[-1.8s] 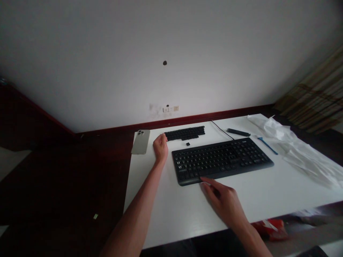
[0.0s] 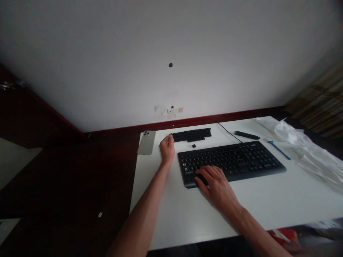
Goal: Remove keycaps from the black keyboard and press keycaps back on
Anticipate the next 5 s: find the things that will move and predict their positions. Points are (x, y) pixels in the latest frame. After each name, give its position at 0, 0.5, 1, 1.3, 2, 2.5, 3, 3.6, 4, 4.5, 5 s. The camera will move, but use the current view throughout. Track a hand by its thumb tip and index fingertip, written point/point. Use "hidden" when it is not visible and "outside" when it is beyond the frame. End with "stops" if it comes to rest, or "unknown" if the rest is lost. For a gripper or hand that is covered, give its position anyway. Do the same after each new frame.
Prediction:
black keycap: (194, 146) (194, 146) (194, 146) (193, 145) (210, 170) (209, 170) (210, 170) (210, 170) (211, 170) hidden hidden
right hand: (197, 178)/(196, 174) (199, 173)/(198, 171) (197, 146)/(193, 143) (196, 145)/(192, 144) (213, 172)/(209, 169) (210, 171)/(208, 170) (213, 169)/(210, 170) (213, 168)/(209, 166) (213, 168)/(211, 165) (213, 167)/(212, 168) (196, 179)/(195, 174)

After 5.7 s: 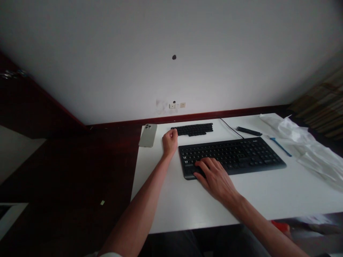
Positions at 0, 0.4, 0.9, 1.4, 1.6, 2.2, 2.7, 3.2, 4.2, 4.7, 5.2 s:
black keycap: hidden hidden hidden hidden hidden hidden hidden hidden (193, 138) (210, 154) (213, 163)
right hand: (196, 173)/(196, 166) (194, 175)/(196, 167) (194, 175)/(196, 166) (194, 174)/(196, 166) (194, 174)/(196, 166) (195, 174)/(195, 167) (203, 137)/(198, 135) (197, 136)/(189, 134) (196, 140)/(189, 137) (211, 155)/(205, 151) (217, 162)/(208, 162)

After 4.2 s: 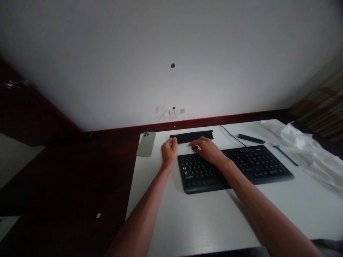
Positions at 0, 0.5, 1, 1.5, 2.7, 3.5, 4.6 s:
black keycap: (193, 147) (211, 165) (215, 174) (215, 174) (217, 175) hidden hidden
right hand: (196, 149)/(189, 146) (213, 166)/(206, 162) (219, 174)/(210, 173) (220, 171)/(213, 175) (217, 173)/(222, 175) (199, 186)/(197, 178) (196, 195)/(196, 178)

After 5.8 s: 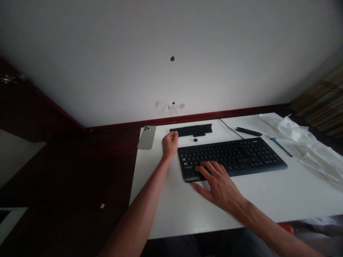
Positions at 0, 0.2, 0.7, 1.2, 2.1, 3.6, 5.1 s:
black keycap: (196, 140) (196, 140) (196, 140) (196, 140) (196, 140) (218, 164) (216, 159)
right hand: (195, 182)/(195, 170) (196, 180)/(195, 168) (196, 181)/(195, 168) (195, 183)/(195, 169) (199, 139)/(194, 137) (221, 165)/(216, 165) (222, 166)/(215, 157)

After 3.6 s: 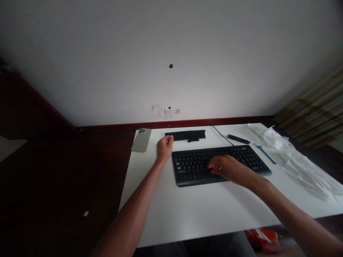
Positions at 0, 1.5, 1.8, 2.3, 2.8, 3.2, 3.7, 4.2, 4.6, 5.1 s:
black keycap: hidden (190, 141) (190, 141) (190, 141) (190, 141) (190, 141) (191, 142) (201, 145) (202, 145) (216, 162)
left hand: (172, 136)/(172, 145) (176, 138)/(175, 146) (179, 139)/(177, 147) (180, 139)/(178, 147) (181, 141)/(178, 148) stops
right hand: (213, 170)/(209, 170) (214, 171)/(207, 162) (213, 171)/(204, 162) (215, 170)/(208, 164) (214, 170)/(207, 162) (197, 138)/(191, 136) (195, 145)/(191, 141) (204, 142)/(201, 144) (206, 146)/(201, 145) (221, 163)/(216, 162)

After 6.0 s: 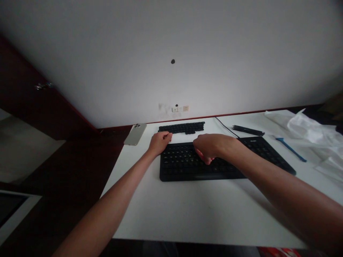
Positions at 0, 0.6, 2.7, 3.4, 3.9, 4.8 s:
black keycap: (187, 133) (187, 133) hidden (187, 132) (194, 136) (195, 143)
right hand: (211, 163)/(207, 163) (210, 163)/(201, 156) unknown

